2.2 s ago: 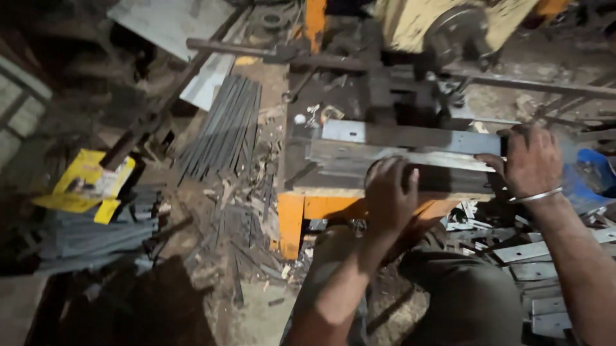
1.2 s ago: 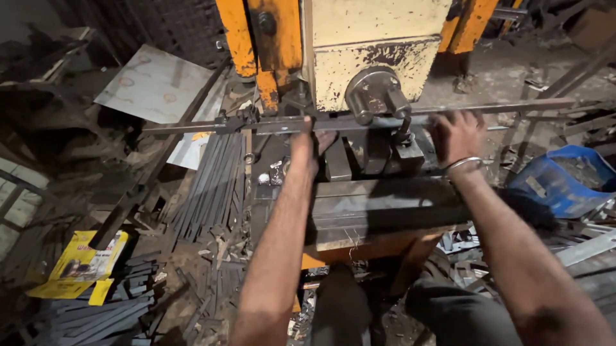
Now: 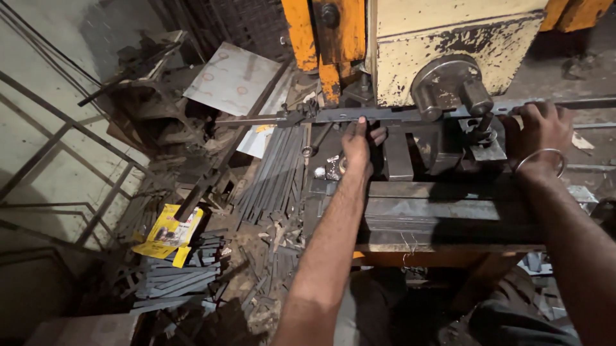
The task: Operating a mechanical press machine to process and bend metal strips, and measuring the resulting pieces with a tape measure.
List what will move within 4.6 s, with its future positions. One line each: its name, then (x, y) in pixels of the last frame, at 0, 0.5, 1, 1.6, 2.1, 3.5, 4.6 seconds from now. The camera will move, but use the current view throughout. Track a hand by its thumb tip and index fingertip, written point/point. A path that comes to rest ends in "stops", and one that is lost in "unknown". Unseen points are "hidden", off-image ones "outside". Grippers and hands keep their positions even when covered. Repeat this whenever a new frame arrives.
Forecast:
left hand: (362, 117)/(368, 119) (363, 118)/(368, 119) (364, 120)/(368, 119) (363, 121)/(364, 121) (362, 121)/(363, 121) (328, 121)/(312, 121) (425, 155)/(422, 141)
right hand: (508, 123)/(519, 125) (511, 125)/(522, 122) (509, 118)/(518, 119) (504, 115)/(517, 115) (503, 118)/(514, 114) (497, 120)/(519, 102) (513, 114)/(525, 88)

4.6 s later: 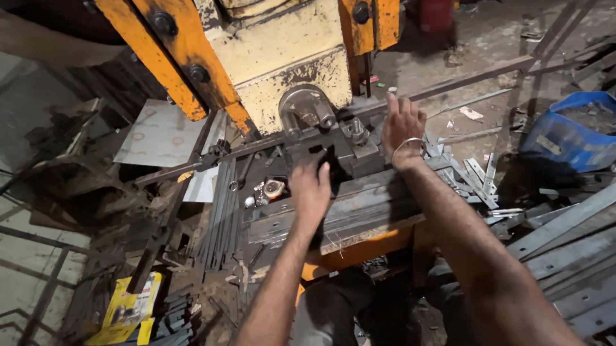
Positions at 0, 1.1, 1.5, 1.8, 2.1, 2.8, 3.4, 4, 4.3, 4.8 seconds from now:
flat metal strip with holes: hidden (344, 186) (345, 180) (341, 164) (325, 158) (319, 132) stops
left hand: (325, 166)/(321, 153) (320, 176)/(312, 165) (343, 197)/(337, 185) (328, 190)/(338, 196) (277, 159)/(296, 156) (276, 143)/(285, 144) stops
right hand: (389, 113)/(389, 92) (403, 168)/(410, 155) (396, 156)/(411, 150) (403, 144)/(418, 143) (392, 159)/(396, 135) (381, 124)/(382, 117) (387, 121)/(390, 116) (392, 121)/(393, 118) (389, 117)/(390, 113) (385, 116)/(387, 116)

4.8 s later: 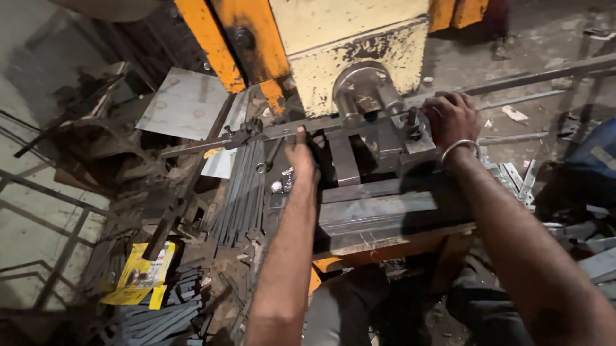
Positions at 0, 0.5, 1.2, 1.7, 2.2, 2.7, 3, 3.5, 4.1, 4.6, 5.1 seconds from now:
flat metal strip with holes: (348, 119) (351, 118) (343, 119) (350, 120) (347, 124) (424, 91) hidden hidden hidden hidden hidden
flat metal strip with holes: hidden hidden hidden hidden hidden hidden hidden hidden (369, 190) (361, 163) (350, 119)
left hand: (300, 127)/(305, 128) (299, 129)/(305, 132) (299, 125)/(304, 125) (273, 134)/(280, 136) (266, 144)/(261, 146) (364, 150)/(358, 137) (348, 162)/(346, 152) (356, 183)/(349, 170) (387, 255)/(398, 237) (308, 164)/(328, 168) (298, 123)/(309, 125)
right hand: (425, 108)/(427, 108) (427, 108)/(428, 103) (424, 107)/(427, 105) (423, 114)/(428, 103) (415, 119)/(431, 97) (429, 107)/(438, 89) (431, 106)/(438, 88) (441, 109)/(445, 101) (430, 200)/(421, 178) (418, 177)/(425, 146) (435, 102)/(439, 97)

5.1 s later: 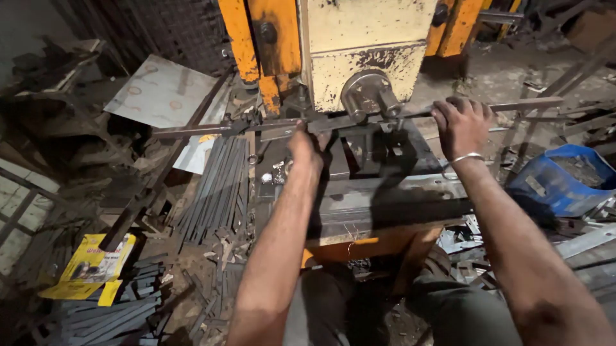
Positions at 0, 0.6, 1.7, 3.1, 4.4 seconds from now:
right hand: (434, 113)/(437, 108) (421, 118)/(429, 116) (422, 116)/(429, 113) (422, 122)/(429, 117) (429, 120)/(439, 112)

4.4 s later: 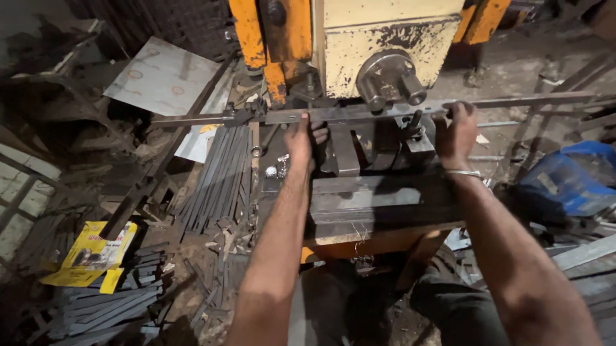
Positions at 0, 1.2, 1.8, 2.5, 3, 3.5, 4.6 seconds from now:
flat metal strip with holes: (364, 111) (124, 248) outside (257, 268) (362, 254) (315, 253) (338, 264)
orange tape measure: hidden hidden (281, 166) (325, 248) (414, 289) (492, 303) (457, 291)
left hand: (304, 114)/(311, 117) (49, 293)/(80, 277) outside (282, 285)/(292, 288) (389, 300)/(388, 292) (337, 249)/(344, 252) (329, 276)/(356, 253)
right hand: (434, 115)/(446, 107) (374, 217)/(375, 207) (272, 176)/(274, 166) (324, 244)/(316, 232) (409, 299)/(407, 270) (495, 306)/(487, 289) (476, 265)/(476, 253)

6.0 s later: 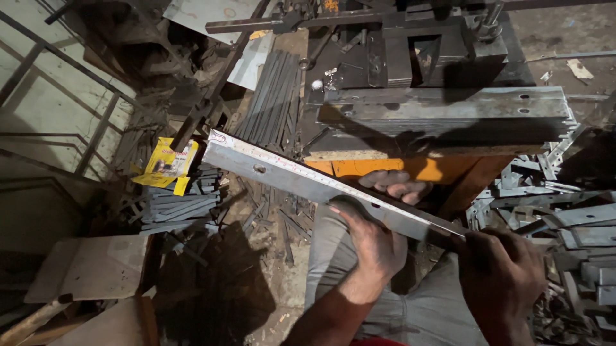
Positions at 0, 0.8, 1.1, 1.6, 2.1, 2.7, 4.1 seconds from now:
flat metal strip with holes: (342, 199) (342, 180) (235, 169) (321, 189) (315, 148) (340, 181) (330, 192)
orange tape measure: (481, 247) (494, 254) (498, 240) (493, 236) (485, 231) (471, 241) (454, 258)
left hand: (324, 207)/(376, 188) (338, 189)/(359, 177) (221, 179)/(242, 164) (326, 151)/(323, 128) (317, 174)/(317, 131) (314, 182)/(349, 155) (308, 203)/(338, 158)
right hand: (457, 239)/(471, 239) (469, 233)/(478, 232) (483, 225)/(489, 222) (475, 220)/(481, 220) (470, 217)/(476, 216) (477, 223)/(478, 214) (433, 255)/(447, 252)

